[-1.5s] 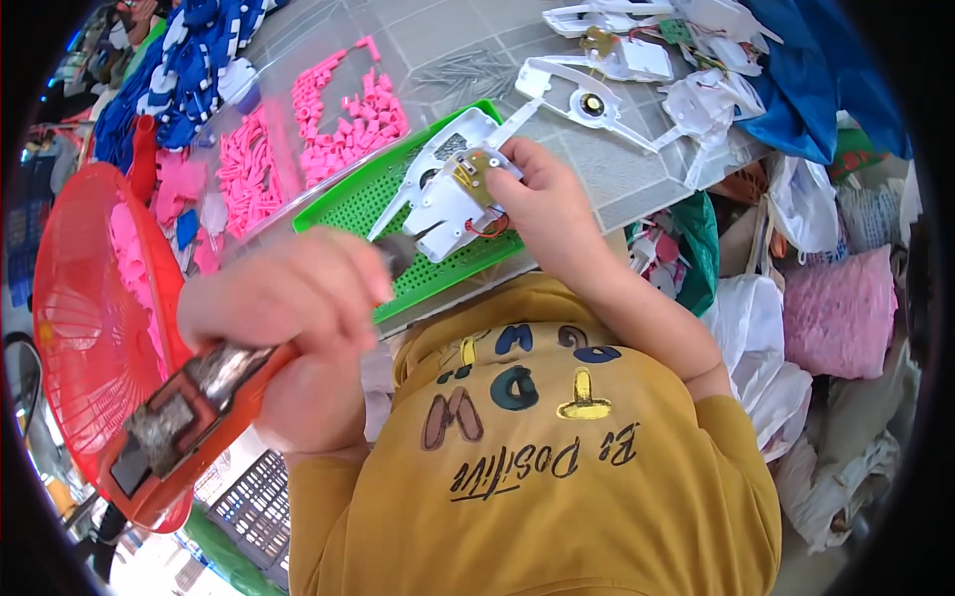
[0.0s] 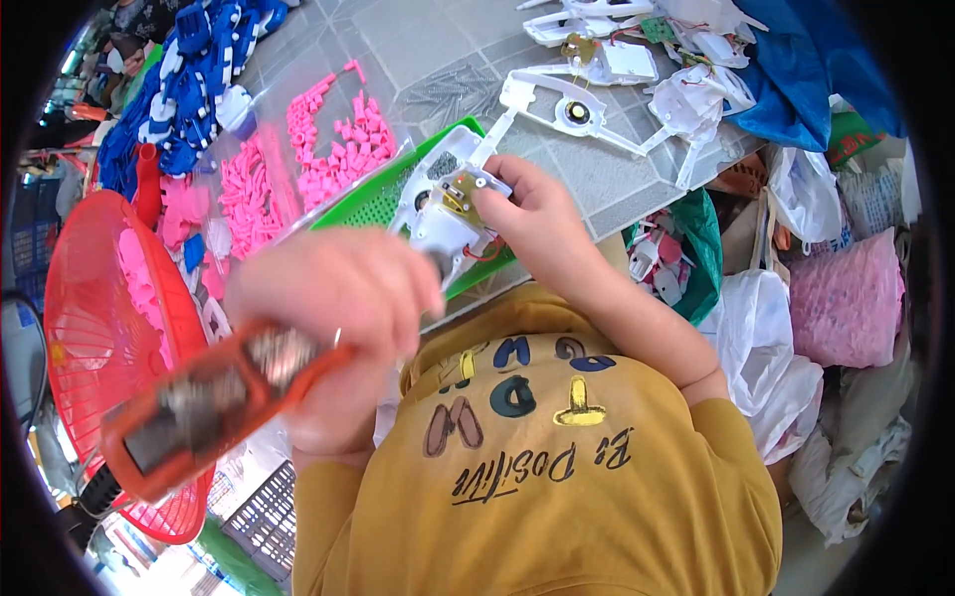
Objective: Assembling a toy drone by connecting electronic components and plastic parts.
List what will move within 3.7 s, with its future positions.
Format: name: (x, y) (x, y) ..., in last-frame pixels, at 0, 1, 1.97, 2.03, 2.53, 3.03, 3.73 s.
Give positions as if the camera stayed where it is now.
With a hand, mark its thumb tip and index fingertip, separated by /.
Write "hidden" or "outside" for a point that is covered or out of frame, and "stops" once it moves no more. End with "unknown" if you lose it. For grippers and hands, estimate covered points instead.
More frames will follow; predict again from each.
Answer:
orange electric screwdriver: (239, 387) (259, 445) stops
white toy shell with circuit board: (452, 212) (599, 251) (587, 240) (587, 240) (575, 250) (569, 249) (569, 260)
left hand: (374, 413)/(360, 338) (540, 213)/(550, 193) (555, 202)/(558, 187) (558, 203)/(561, 186) (556, 203)/(557, 192) (554, 183)/(543, 162) (548, 192)/(544, 180)
right hand: (472, 192)/(459, 183) (610, 206)/(580, 182) (598, 202)/(568, 182) (597, 203)/(566, 183) (579, 212)/(555, 189) (581, 216)/(556, 192) (585, 215)/(553, 203)

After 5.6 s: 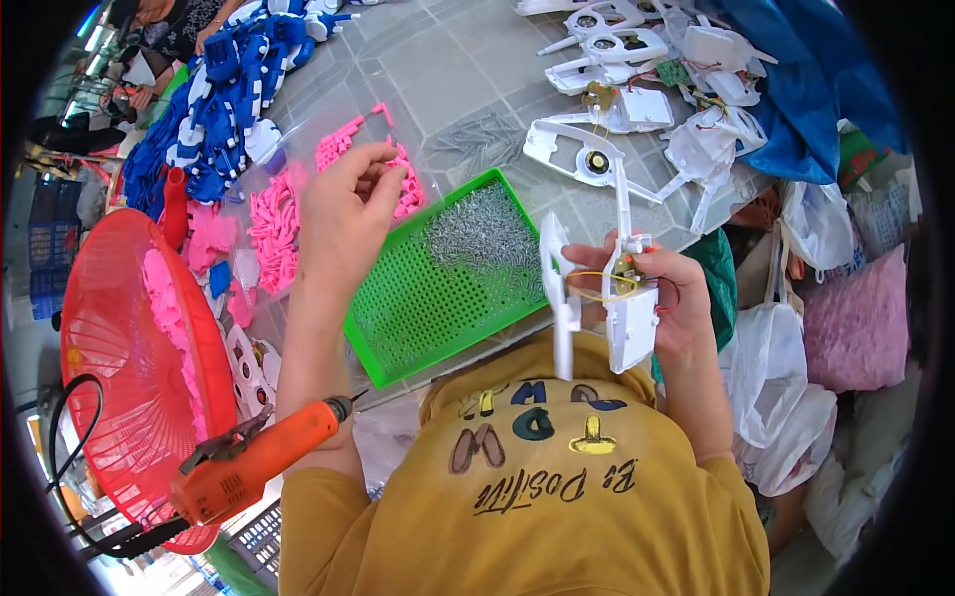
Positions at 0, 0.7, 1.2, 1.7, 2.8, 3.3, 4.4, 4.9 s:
white toy shell with circuit board: (627, 298) (589, 278) (588, 276) (589, 277) (587, 280) (585, 280) (583, 294) (586, 293)
left hand: (399, 172)/(394, 158) (462, 149)/(466, 138) (447, 147)/(449, 137) (442, 121)/(447, 102) (452, 66)/(458, 49) (446, 141)/(453, 132) (549, 196)/(553, 177) (550, 194)/(556, 175)
right hand: (647, 259)/(600, 239) (602, 246)/(565, 226) (604, 233)/(558, 220) (607, 227)/(558, 224) (600, 232)/(551, 227) (598, 230)/(550, 227) (595, 222)/(547, 211) (591, 223)/(556, 222)

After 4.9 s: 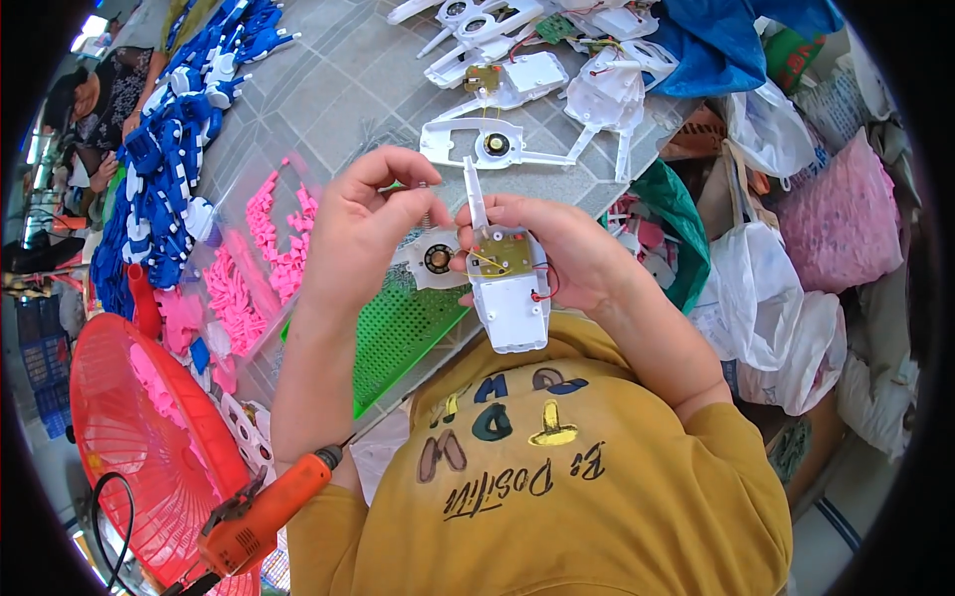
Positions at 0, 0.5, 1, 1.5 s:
thin metal spring: (428, 197) (482, 216) (482, 220) (465, 194)
left hand: (434, 196)/(437, 175) (462, 240)/(477, 219) (462, 240)/(476, 219) (453, 197)/(454, 186)

